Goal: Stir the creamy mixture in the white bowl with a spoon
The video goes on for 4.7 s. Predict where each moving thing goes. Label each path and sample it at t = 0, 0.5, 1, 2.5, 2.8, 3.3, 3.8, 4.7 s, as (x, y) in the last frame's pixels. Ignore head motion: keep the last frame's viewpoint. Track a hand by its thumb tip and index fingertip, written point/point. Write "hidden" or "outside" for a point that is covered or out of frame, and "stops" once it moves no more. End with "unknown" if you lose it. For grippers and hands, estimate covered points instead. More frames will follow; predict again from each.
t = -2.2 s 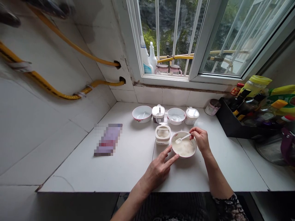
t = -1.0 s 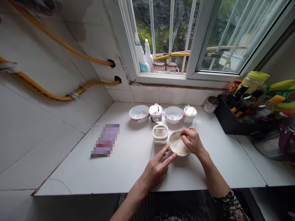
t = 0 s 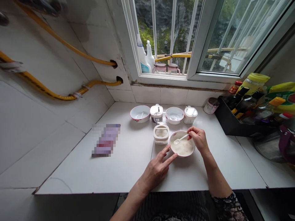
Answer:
small white plastic spoon: (182, 138) (170, 128) (184, 136) (172, 128) (168, 132) (180, 139) (181, 138) (176, 130)
right hand: (190, 133)/(187, 134) (179, 129)/(177, 128) (192, 131)/(189, 131) (182, 127)/(180, 127) (176, 133)/(171, 135) (184, 135)/(181, 137) (187, 133)/(185, 134) (185, 129)/(182, 129)

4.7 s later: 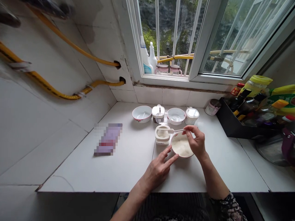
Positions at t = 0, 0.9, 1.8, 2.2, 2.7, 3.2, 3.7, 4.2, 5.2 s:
small white plastic spoon: (177, 131) (183, 137) (174, 129) (187, 141) (185, 141) (184, 134) (170, 134) (184, 139) (183, 139)
right hand: (186, 130)/(183, 130) (191, 132)/(189, 133) (184, 129)/(181, 129) (192, 135)/(189, 138) (190, 135)/(188, 136) (192, 130)/(191, 131) (177, 134)/(173, 135) (188, 136)/(185, 138) (190, 134)/(187, 135)

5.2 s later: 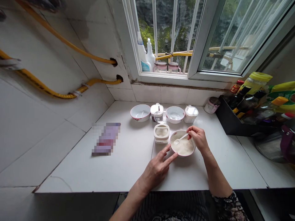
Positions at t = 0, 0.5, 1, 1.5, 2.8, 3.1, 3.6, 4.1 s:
small white plastic spoon: (183, 138) (172, 127) (180, 129) (182, 139) (170, 129) (183, 134) (180, 139) (183, 136)
right hand: (189, 132)/(187, 133) (182, 125)/(180, 125) (190, 126)/(187, 128) (186, 134)/(183, 137) (179, 129)/(175, 130) (190, 128)/(188, 130) (186, 134)/(184, 136) (190, 131)/(189, 131)

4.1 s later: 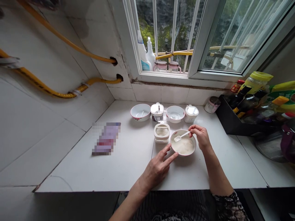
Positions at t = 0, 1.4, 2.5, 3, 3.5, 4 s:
small white plastic spoon: (183, 135) (181, 138) (183, 136) (171, 127) (176, 129) (180, 138)
right hand: (191, 130)/(189, 131) (185, 135)/(182, 138) (191, 131)/(189, 132) (179, 126)/(177, 126) (185, 126)/(183, 126) (185, 134)/(183, 137)

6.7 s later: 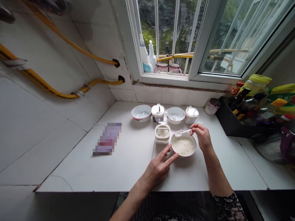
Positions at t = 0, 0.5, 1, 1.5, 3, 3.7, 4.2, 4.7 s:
small white plastic spoon: (183, 132) (170, 130) (185, 139) (184, 138) (183, 138) (184, 136) (178, 128) (173, 130)
right hand: (192, 128)/(191, 128) (178, 131)/(174, 131) (190, 134)/(187, 137) (190, 133)/(188, 134) (188, 134)/(186, 136) (191, 131)/(188, 131) (186, 126)/(184, 126) (183, 129)/(180, 130)

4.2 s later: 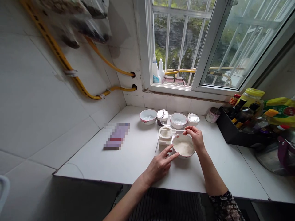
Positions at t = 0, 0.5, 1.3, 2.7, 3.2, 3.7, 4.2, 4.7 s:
small white plastic spoon: (179, 130) (175, 132) (183, 140) (183, 134) (181, 140) (184, 138) (178, 132) (174, 131)
right hand: (186, 129)/(185, 129) (184, 131)/(181, 132) (189, 135)/(187, 136) (190, 131)/(188, 132) (186, 137)/(184, 139) (191, 134)/(189, 135) (186, 130)/(185, 130) (183, 131)/(180, 131)

